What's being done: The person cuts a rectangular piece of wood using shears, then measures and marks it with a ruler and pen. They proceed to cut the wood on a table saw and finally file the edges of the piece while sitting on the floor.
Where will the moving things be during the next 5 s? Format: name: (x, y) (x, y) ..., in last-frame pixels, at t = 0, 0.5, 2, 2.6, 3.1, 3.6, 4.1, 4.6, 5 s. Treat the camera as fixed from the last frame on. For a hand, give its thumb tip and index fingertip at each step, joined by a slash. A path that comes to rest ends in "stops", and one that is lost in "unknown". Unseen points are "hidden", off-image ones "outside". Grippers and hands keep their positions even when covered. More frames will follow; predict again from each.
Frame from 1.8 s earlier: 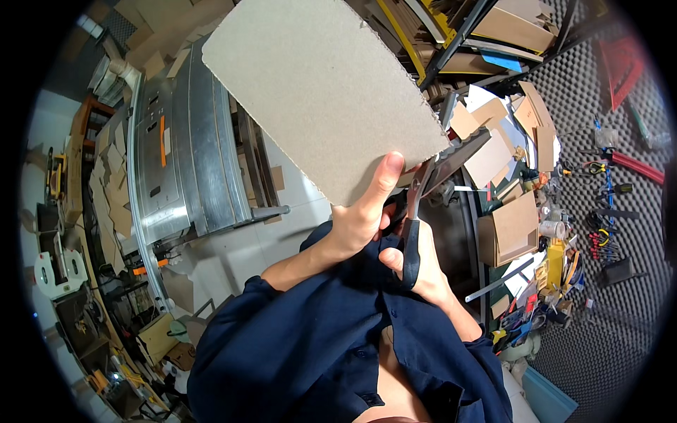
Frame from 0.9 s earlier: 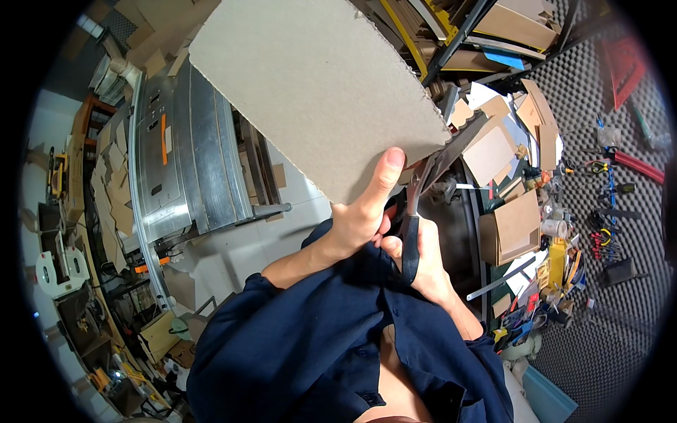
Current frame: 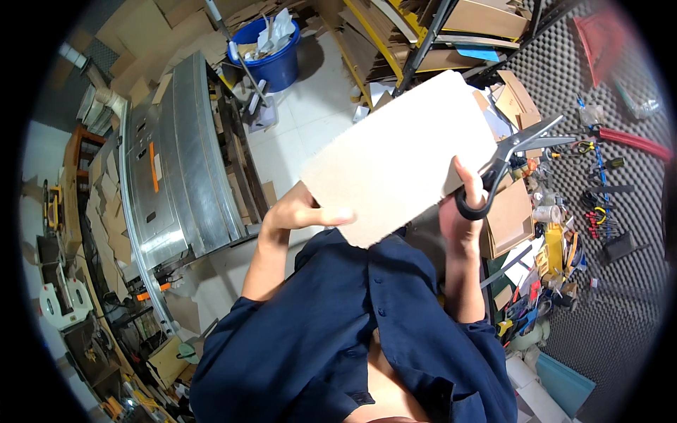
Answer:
pale rounded-corner cardboard piece: (400, 157) (359, 140) (318, 140) (311, 137) (319, 127) (430, 171) (493, 210) (488, 200) (495, 205)
black-handled shears: (504, 155) (500, 164) (410, 180) (409, 176) (434, 176) (507, 262) (510, 263) (510, 264) (521, 263)
left hand: (345, 222)/(354, 178) (365, 179)/(377, 194) (356, 162)/(396, 167) (354, 157)/(389, 147) (353, 146)/(387, 138) (425, 201)/(415, 198) (489, 194)/(481, 194) (484, 194)/(479, 187) (488, 198)/(486, 194)
right hand: (462, 167)/(456, 159) (440, 166)/(449, 159) (367, 248)/(379, 221) (372, 229)/(379, 237) (414, 191)/(407, 212) (485, 260)/(474, 269) (497, 274)/(496, 283) (494, 272)/(500, 277) (512, 246)/(507, 245)

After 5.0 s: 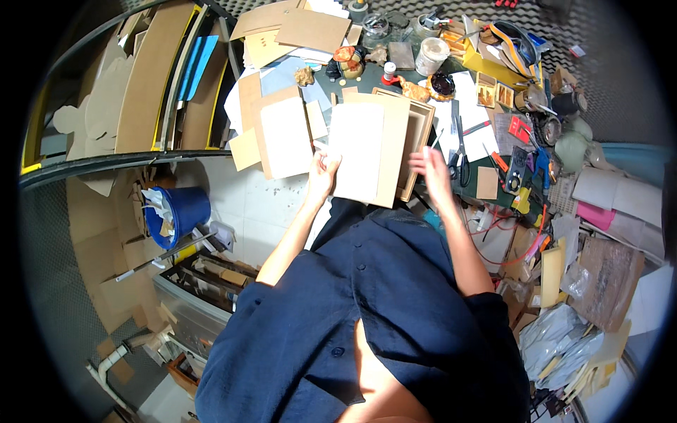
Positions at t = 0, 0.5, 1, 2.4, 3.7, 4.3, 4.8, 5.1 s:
pale rounded-corner cardboard piece: (354, 150) (276, 137) stops
brown rectangular fiberboard sheet: (374, 148) (373, 164) (386, 166) (385, 130) (384, 148) (389, 144) stops
steel ruler: (452, 169) (452, 169) (452, 169) (454, 167) (415, 152) stops
left hand: (339, 157)/(335, 155) (259, 145)/(262, 147) (352, 168)/(352, 157) (353, 119)/(353, 114) (371, 123)/(368, 118) (365, 120)/(362, 117) stops
right hand: (419, 156)/(421, 152) (392, 171)/(391, 162) (401, 178)/(405, 170) (445, 190)/(451, 193) (450, 187)/(460, 176) (419, 163)/(431, 151) stops

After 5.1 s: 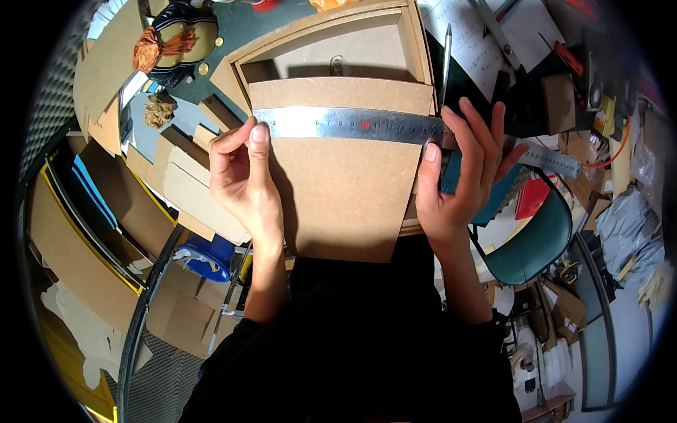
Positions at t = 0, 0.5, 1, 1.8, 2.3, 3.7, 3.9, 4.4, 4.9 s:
silver pen: (445, 66) (445, 66) (454, 135) (450, 269) (313, 259) (323, 259) (316, 254) stops
left hand: (258, 133)/(255, 125) (265, 127)/(259, 124) (278, 121)/(270, 110) (271, 121)/(264, 111) (274, 121)/(268, 110) (278, 122)/(272, 111) unknown
right hand: (430, 146)/(446, 113) (510, 201)/(520, 188) (446, 93)/(465, 76) (471, 247)/(472, 232) (348, 195)/(360, 190) (352, 185)/(371, 198) (348, 178)/(367, 190) (340, 186)/(357, 196) (357, 176)/(377, 184)

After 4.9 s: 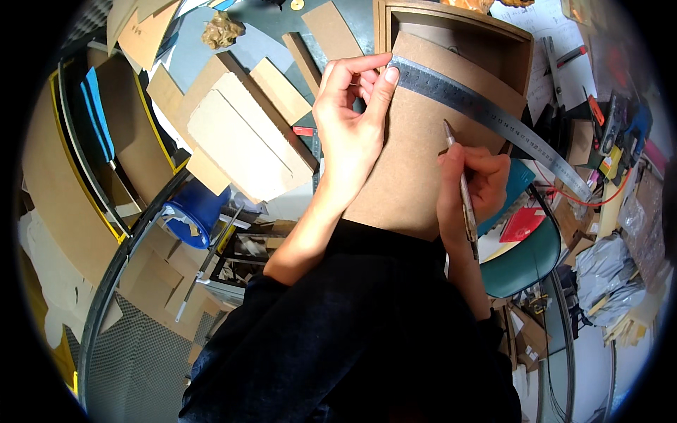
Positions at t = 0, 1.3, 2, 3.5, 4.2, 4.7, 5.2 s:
steel ruler: (509, 127) (507, 126) (506, 125) (515, 123) (512, 116) stops
silver pen: (464, 190) (457, 204) (458, 192) (527, 181) (529, 167) stops
left hand: (394, 77)/(388, 64) (395, 78)/(389, 65) (395, 78)/(388, 63) (390, 61)/(380, 52) (381, 59)/(369, 50) (377, 58)/(366, 49) (392, 67)/(380, 46)
right hand: (446, 149)/(462, 161) (438, 160)/(451, 174) (446, 151)/(459, 165) (514, 140)/(540, 131) (516, 135)/(530, 122) (516, 135)/(528, 120) (524, 136)/(538, 123)

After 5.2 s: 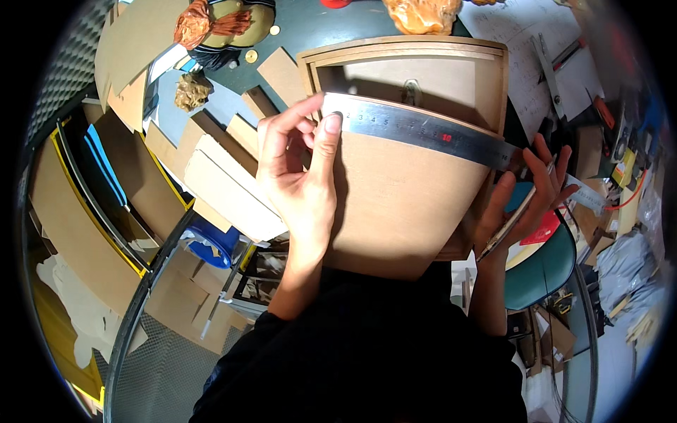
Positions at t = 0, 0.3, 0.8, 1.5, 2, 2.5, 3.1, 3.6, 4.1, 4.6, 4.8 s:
brown rectangular fiberboard sheet: (400, 188) (399, 186) (397, 184) (397, 179) (396, 176) (395, 174) (394, 172) (395, 173) (396, 175) stops
steel ruler: (489, 150) (492, 150) (493, 151) (491, 149) (457, 136) (446, 135) (443, 133) (445, 134) (459, 137) (475, 141) (486, 147)
silver pen: (518, 211) (522, 210) (520, 215) (558, 240) (526, 130) (531, 126) (523, 124) (525, 124) (527, 123) (557, 182) (535, 227)
right hand: (508, 172)/(526, 153) (509, 173)/(529, 154) (511, 175)/(532, 155) (547, 221)/(573, 181) (473, 116)/(480, 105) (460, 113)/(465, 102) (461, 115)/(466, 105) (459, 115)/(464, 104) (458, 115)/(465, 105) (542, 158)/(542, 124) (543, 167)/(554, 149)

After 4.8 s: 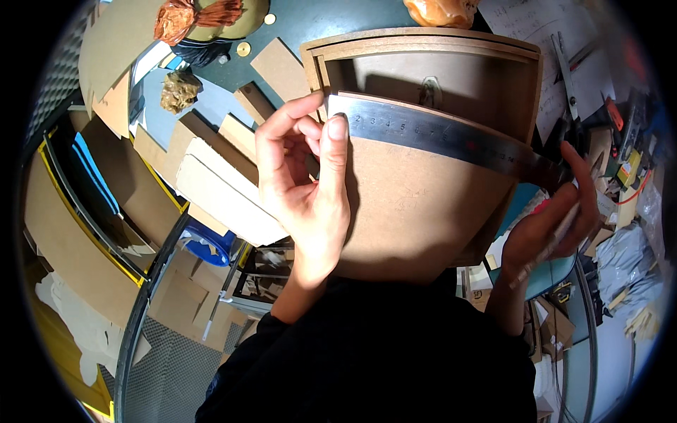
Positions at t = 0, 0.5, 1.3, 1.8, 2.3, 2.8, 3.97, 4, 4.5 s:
steel ruler: (515, 160) (513, 158) (505, 153) (491, 150) (477, 143) (477, 144) (470, 144) stops
silver pen: (553, 239) (538, 203) (531, 202) (528, 201) (531, 202) (531, 202) (556, 162) (560, 160) (556, 152)
left hand: (341, 124)/(321, 98) (334, 126)/(317, 98) (359, 127)/(309, 96) (325, 119)/(278, 92) (354, 126)/(273, 87) (351, 124)/(274, 78) (355, 125)/(277, 76) stops
right hand: (564, 178)/(576, 159) (533, 163)/(557, 158) (531, 161)/(552, 154) (515, 158)/(542, 155) (515, 161)/(545, 157) (515, 161)/(545, 156) (541, 154)/(522, 127) (536, 143)/(517, 123) (513, 123)/(500, 114)

